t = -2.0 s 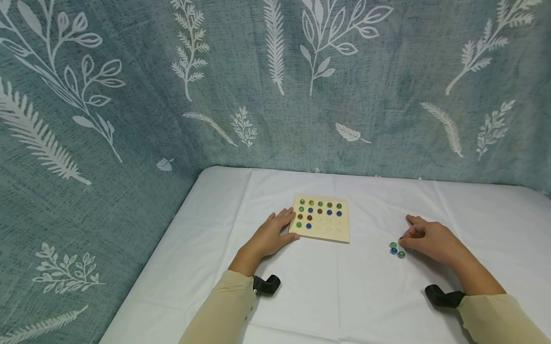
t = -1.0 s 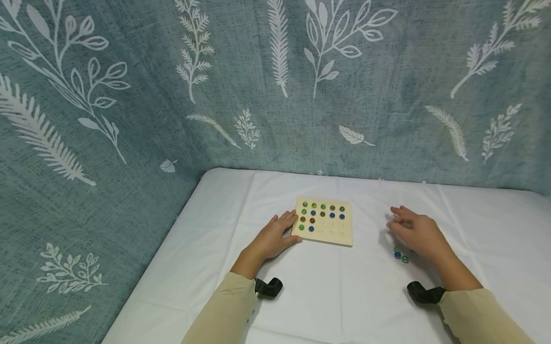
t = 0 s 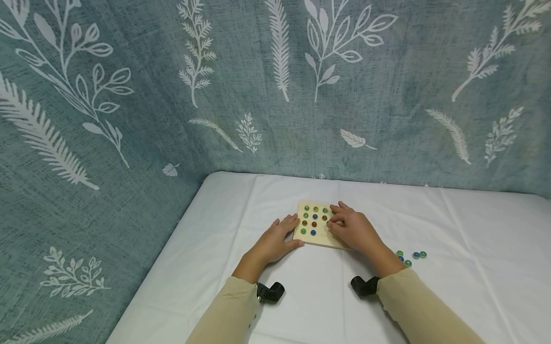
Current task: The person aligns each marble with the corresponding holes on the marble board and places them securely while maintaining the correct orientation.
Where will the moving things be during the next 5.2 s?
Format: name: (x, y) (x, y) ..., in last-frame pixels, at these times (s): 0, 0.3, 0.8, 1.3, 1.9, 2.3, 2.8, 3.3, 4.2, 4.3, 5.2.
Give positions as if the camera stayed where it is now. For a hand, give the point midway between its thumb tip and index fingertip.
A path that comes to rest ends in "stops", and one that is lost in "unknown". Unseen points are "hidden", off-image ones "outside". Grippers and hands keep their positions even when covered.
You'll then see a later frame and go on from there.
green glass marble: (399, 253) (399, 253) (399, 253) (399, 253) (399, 253) (399, 253) (399, 253) hidden hidden hidden (355, 226)
right hand: (332, 222) (329, 224) (328, 224) (328, 224) (328, 224) (354, 220) (396, 239) (399, 251) (399, 251) (398, 248) (357, 223)

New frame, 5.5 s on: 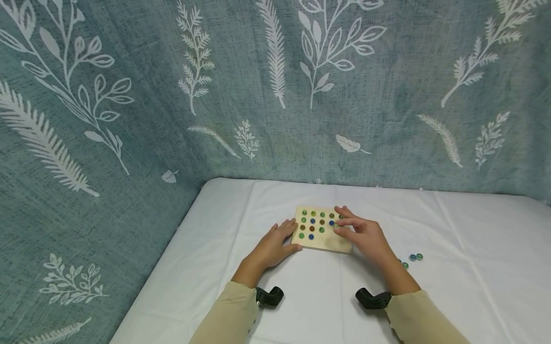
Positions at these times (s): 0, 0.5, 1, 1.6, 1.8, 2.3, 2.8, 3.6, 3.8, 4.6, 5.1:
green glass marble: (336, 226) (325, 229) (322, 237) stops
light blue glass marble: (412, 257) (412, 257) (412, 257) (412, 257) (412, 257) (412, 257) (412, 257) (413, 256) (413, 257) (411, 249) (387, 233)
right hand: (338, 223) (328, 226) (325, 234) (324, 236) (325, 235) (359, 227) (408, 239) (408, 253) (408, 253) (406, 244) (386, 226)

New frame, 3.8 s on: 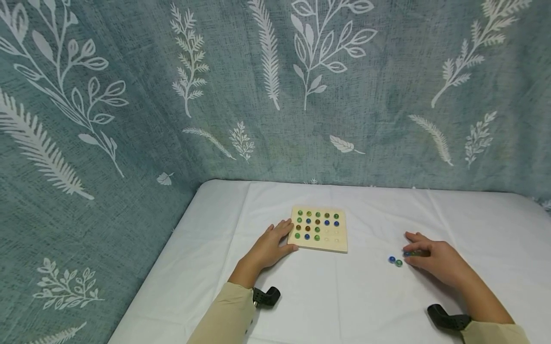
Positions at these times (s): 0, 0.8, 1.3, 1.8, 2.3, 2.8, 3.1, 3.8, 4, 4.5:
light blue glass marble: (406, 254) (404, 247) (381, 231) (344, 223) (329, 228) stops
right hand: (402, 251) (399, 242) (379, 225) (347, 220) (333, 225) (330, 228) (330, 228) (336, 225) (352, 221) (399, 233)

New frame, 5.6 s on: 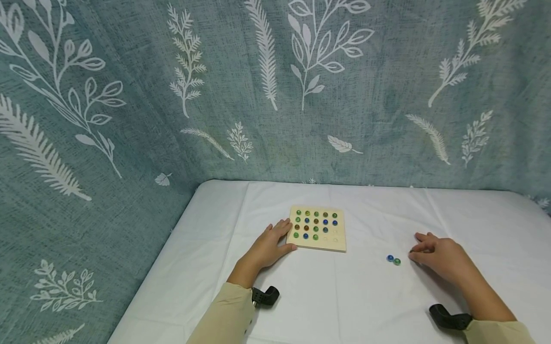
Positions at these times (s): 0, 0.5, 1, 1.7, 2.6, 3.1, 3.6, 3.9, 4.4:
green glass marble: (412, 253) (411, 254) (401, 239) (358, 227) (335, 230) stops
right hand: (411, 251) (411, 252) (399, 235) (360, 224) (339, 226) (338, 228) (339, 228) (338, 228) (363, 226)

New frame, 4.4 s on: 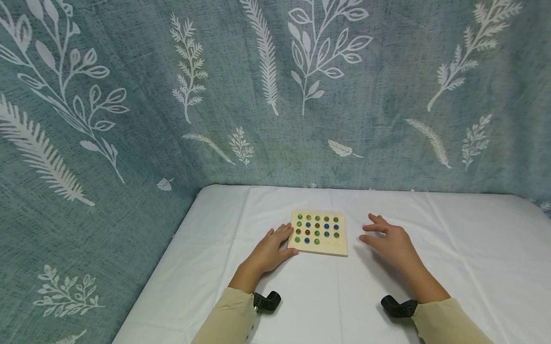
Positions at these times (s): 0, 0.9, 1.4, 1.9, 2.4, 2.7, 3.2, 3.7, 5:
dark blue glass marble: hidden hidden (392, 262) (391, 261) (391, 259) (384, 249) (357, 235) (331, 237) (327, 242)
right hand: (364, 229) (391, 259) (391, 262) (392, 261) (390, 259) (384, 247) (358, 232) (335, 234) (330, 241)

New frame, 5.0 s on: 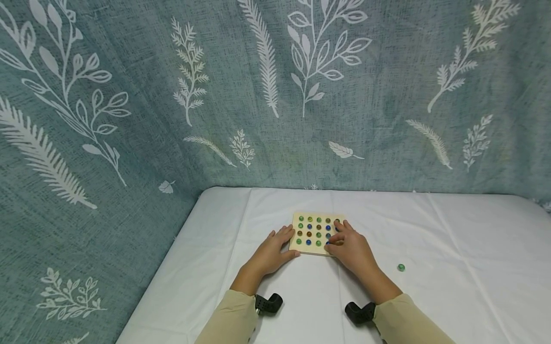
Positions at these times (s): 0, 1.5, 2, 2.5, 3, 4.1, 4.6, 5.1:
green glass marble: (401, 268) (401, 268) (401, 268) (401, 268) (401, 267) (399, 259) (375, 245) (343, 242)
right hand: (331, 242) (356, 228) (391, 240) (400, 259) (399, 264) (396, 253) (376, 239) (346, 239)

